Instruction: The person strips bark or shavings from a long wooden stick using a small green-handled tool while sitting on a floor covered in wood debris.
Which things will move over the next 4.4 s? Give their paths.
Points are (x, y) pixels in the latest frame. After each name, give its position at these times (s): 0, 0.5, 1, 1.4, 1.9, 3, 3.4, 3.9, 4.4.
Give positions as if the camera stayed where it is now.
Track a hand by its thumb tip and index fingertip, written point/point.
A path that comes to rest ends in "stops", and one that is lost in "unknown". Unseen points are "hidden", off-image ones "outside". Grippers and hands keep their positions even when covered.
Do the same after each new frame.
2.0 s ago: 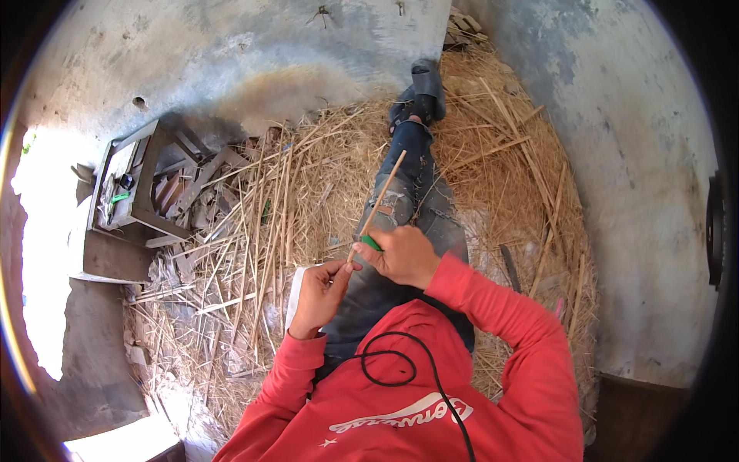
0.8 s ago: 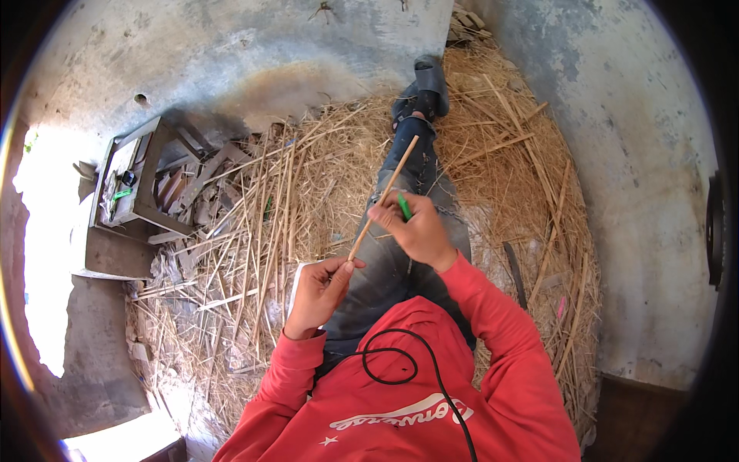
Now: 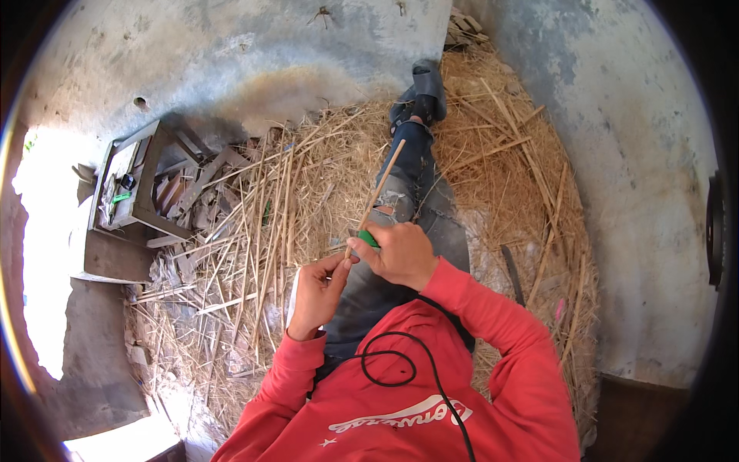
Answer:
long thin wooden stick: (364, 222) (360, 232) (364, 247) (364, 237) (367, 226) (359, 248) (367, 241) (365, 228) (362, 240)
green-handled knife: (367, 238) (376, 226) (403, 209) (427, 195) (374, 245) (414, 203) (429, 187) (377, 246) (383, 225)
left hand: (349, 260)/(356, 262) (349, 266)/(356, 268) (346, 279)/(352, 279) (348, 274)/(355, 269) (352, 267)/(351, 256) (345, 281)/(348, 274) (353, 272)/(359, 266) (353, 263)/(359, 255) (353, 272)/(357, 268)
right hand: (357, 230)/(376, 229) (362, 225)/(379, 229) (427, 149)/(431, 178) (398, 197)/(398, 203) (363, 244)/(376, 242) (460, 142)/(452, 166) (401, 183)/(393, 186) (360, 251)/(370, 245) (366, 224)/(377, 225)

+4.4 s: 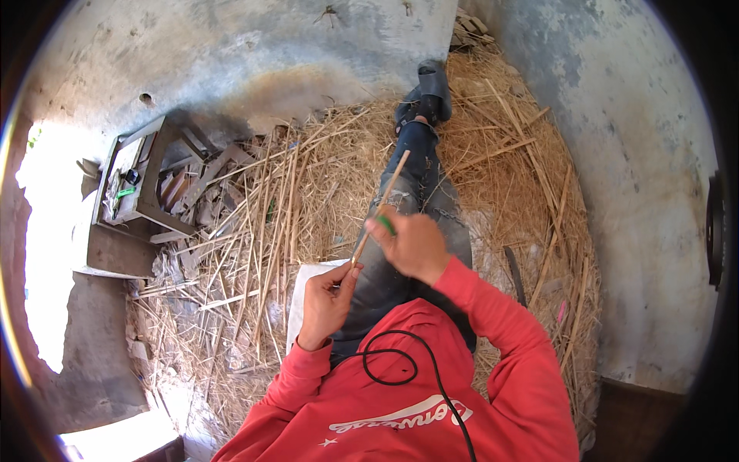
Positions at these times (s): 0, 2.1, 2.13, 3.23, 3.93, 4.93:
green-handled knife: (386, 224) (378, 231) (381, 224) (391, 203) (402, 216) (391, 226)
right hand: (369, 223)/(380, 224) (362, 235)/(376, 233) (363, 230)/(377, 229) (367, 209)/(385, 210) (381, 214)/(393, 223) (381, 221)/(392, 223)

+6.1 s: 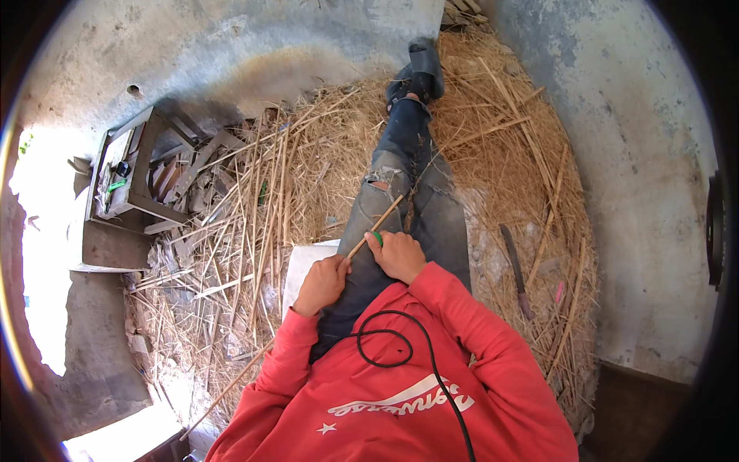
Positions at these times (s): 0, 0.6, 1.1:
long thin wooden stick: (350, 255) (294, 285) (362, 264)
green-handled knife: (378, 238) (422, 199) (432, 229)
left hand: (347, 261)/(345, 273) (290, 294)/(295, 307) (352, 270)/(362, 276)
right hand: (368, 236)/(382, 245) (406, 196)/(401, 209) (410, 220)/(395, 227)

